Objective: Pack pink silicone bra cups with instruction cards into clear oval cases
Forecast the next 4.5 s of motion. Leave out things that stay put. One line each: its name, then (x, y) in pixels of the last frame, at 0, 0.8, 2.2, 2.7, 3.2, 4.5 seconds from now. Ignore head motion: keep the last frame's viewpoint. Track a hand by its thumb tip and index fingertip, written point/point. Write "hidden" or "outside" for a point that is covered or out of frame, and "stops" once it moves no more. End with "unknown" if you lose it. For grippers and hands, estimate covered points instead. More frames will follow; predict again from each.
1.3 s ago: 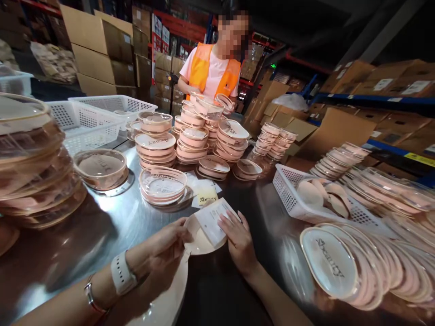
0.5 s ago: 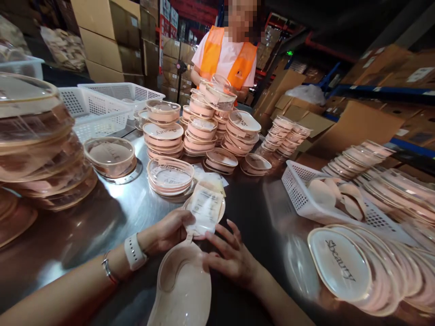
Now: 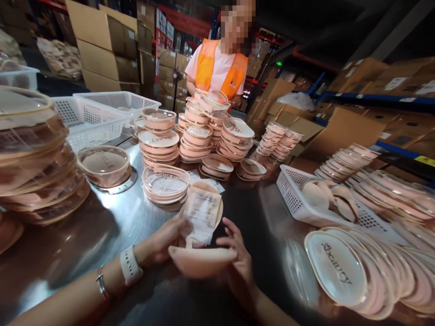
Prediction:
pink silicone bra cup pair: (200, 243) (215, 222) (210, 256) (208, 258) (208, 260) (208, 262)
instruction cards bundle: (201, 214) (206, 203) (249, 219) (248, 218) (243, 219) (238, 219)
left hand: (199, 225)/(205, 211) (192, 208)/(192, 193) (193, 253)/(216, 245) unknown
right hand: (219, 252)/(216, 238) (220, 259)/(220, 245) (247, 218)/(246, 220) (248, 219)/(243, 218) (244, 219)/(238, 218) (240, 219)/(235, 215)

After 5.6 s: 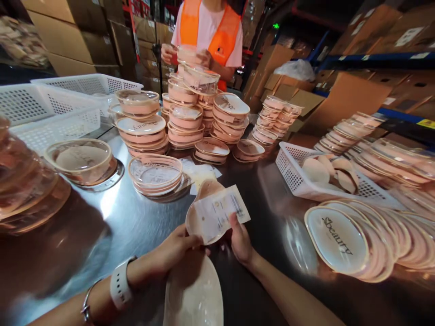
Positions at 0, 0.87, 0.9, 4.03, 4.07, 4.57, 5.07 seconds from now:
pink silicone bra cup pair: (200, 254) (224, 228) (239, 210) hidden hidden hidden hidden
instruction cards bundle: (222, 211) (234, 191) stops
clear oval Sbeauty case: (156, 175) (156, 175) (156, 175) hidden hidden hidden (297, 194)
left hand: (208, 241)/(209, 235) (195, 236)/(201, 220) (195, 230)/(200, 217) unknown
right hand: (232, 211)/(219, 215) (265, 196)/(264, 202) (284, 192)/(281, 197) unknown

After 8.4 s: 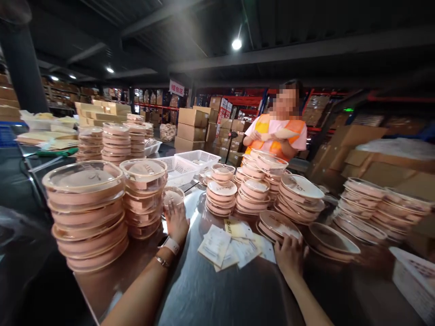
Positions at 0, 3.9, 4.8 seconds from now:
clear oval Sbeauty case: (279, 228) (323, 277) (316, 263)
left hand: (186, 219)/(181, 203) (185, 260)/(191, 242) (250, 269)/(250, 248)
right hand: (278, 239)/(279, 233) (310, 286)/(322, 274) (329, 287)/(324, 283)

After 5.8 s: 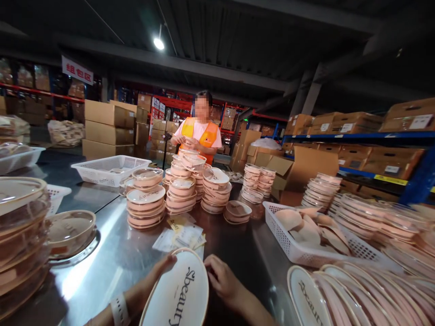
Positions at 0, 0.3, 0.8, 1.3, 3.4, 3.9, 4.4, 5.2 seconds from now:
pink silicone bra cup pair: hidden hidden hidden hidden hidden hidden (158, 241) (185, 275)
clear oval Sbeauty case: (177, 292) (178, 299) (179, 305) (178, 248) (182, 239) (196, 232) (195, 228) hidden
pink silicone bra cup pair: hidden hidden hidden hidden hidden (204, 244) (158, 241) (185, 275)
instruction cards bundle: hidden hidden hidden hidden hidden (196, 244) (196, 291) (232, 232)
right hand: (206, 273)/(199, 273) (206, 276)/(203, 280) (218, 284)/(217, 290) (201, 288)/(198, 302) unknown

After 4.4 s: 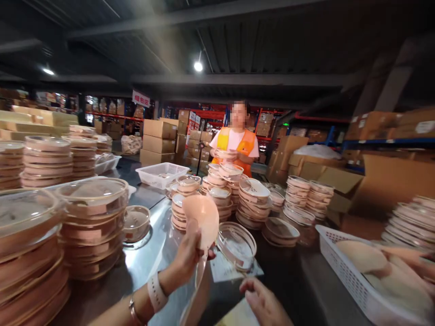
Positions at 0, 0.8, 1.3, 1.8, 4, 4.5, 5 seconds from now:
pink silicone bra cup pair: (200, 249) (229, 293) (231, 317) (244, 305) (295, 257) hidden hidden
clear oval Sbeauty case: (236, 244) hidden hidden hidden hidden (251, 307) (227, 291)
pink silicone bra cup pair: (200, 249) (229, 293) (231, 317) (244, 305) (295, 257) hidden hidden
instruction cards bundle: (238, 316) (281, 260) (233, 259) (236, 266) hidden hidden (264, 278)
left hand: (207, 228)/(210, 235) (218, 245)/(242, 272) (234, 275)/(238, 282) (234, 277)/(236, 278) unknown
right hand: (248, 285)/(245, 290) (300, 298)/(288, 271) (264, 302)/(264, 269) unknown

